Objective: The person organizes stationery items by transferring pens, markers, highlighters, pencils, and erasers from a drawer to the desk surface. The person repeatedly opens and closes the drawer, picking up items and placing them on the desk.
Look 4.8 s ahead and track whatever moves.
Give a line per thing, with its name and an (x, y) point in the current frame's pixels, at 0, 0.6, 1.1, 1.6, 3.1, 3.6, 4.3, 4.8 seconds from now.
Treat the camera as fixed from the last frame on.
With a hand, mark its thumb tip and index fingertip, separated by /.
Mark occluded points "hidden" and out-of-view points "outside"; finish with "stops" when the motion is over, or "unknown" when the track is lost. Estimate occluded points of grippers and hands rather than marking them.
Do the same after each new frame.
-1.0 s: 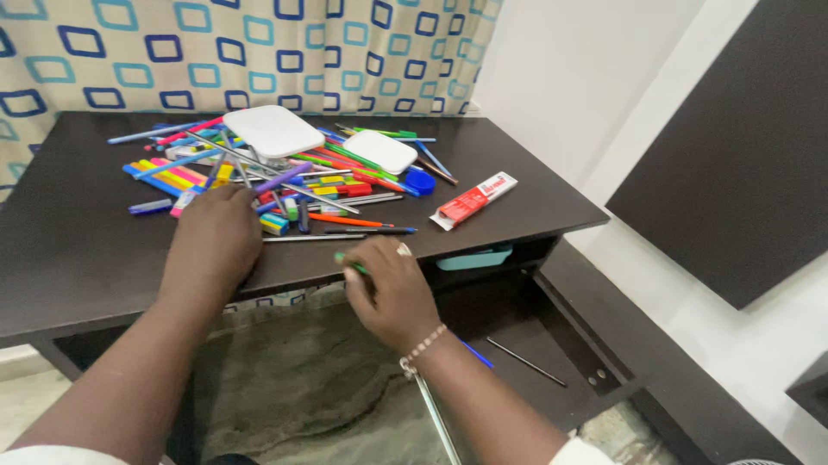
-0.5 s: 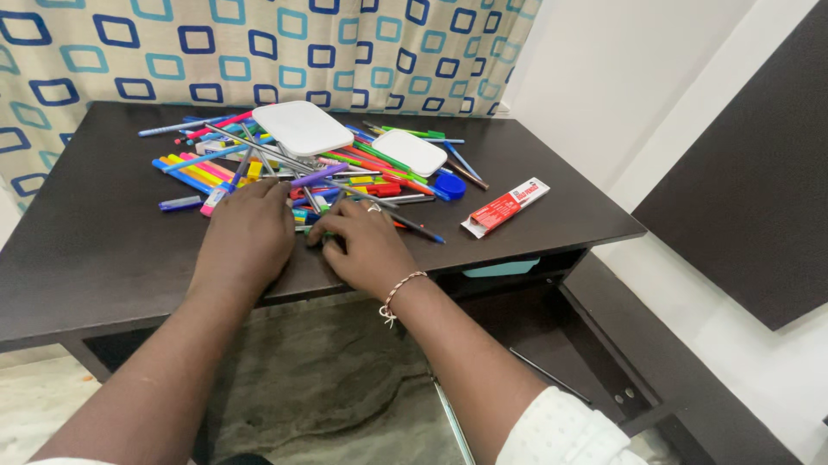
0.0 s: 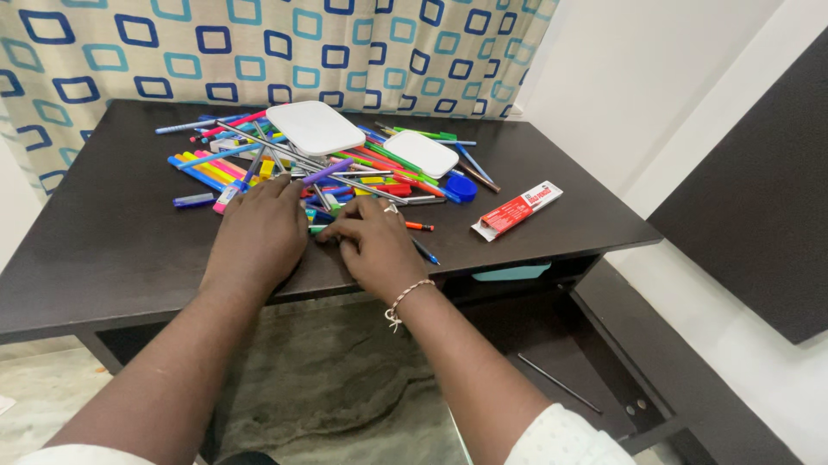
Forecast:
left hand: (299, 206)/(296, 182) (303, 208)/(298, 181) (307, 210)/(303, 183) (318, 215)/(302, 188) (491, 411)/(490, 371) (497, 393)/(494, 376) (500, 391)/(499, 386) (499, 401)/(501, 387)
right hand: (344, 242)/(324, 237) (349, 245)/(331, 244) (341, 262)/(336, 243) (346, 287)/(350, 228) (493, 432)/(497, 370) (507, 411)/(505, 384) (514, 399)/(510, 386) (508, 404)/(509, 382)

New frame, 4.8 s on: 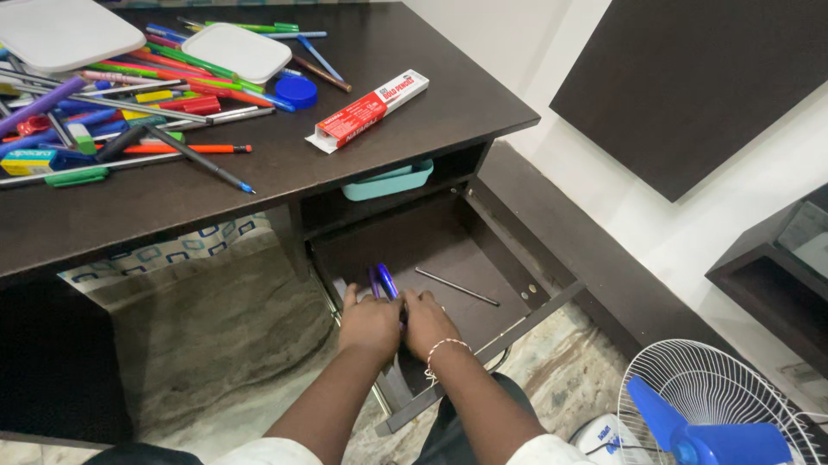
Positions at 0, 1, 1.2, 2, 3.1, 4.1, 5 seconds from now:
bunch of blue and pink pens: (389, 289) (388, 287) (386, 288) (387, 283) (372, 286) (349, 286) outside
left hand: (393, 320)/(397, 305) (395, 323)/(398, 313) (396, 321)/(398, 308) (397, 314)/(398, 304) (203, 207)/(230, 161) outside outside
right hand: (407, 320)/(406, 299) (403, 322)/(409, 305) (402, 320)/(410, 305) (397, 314)/(400, 301) (371, 301)/(395, 281) (340, 279)/(351, 265) (16, 205)/(19, 176)

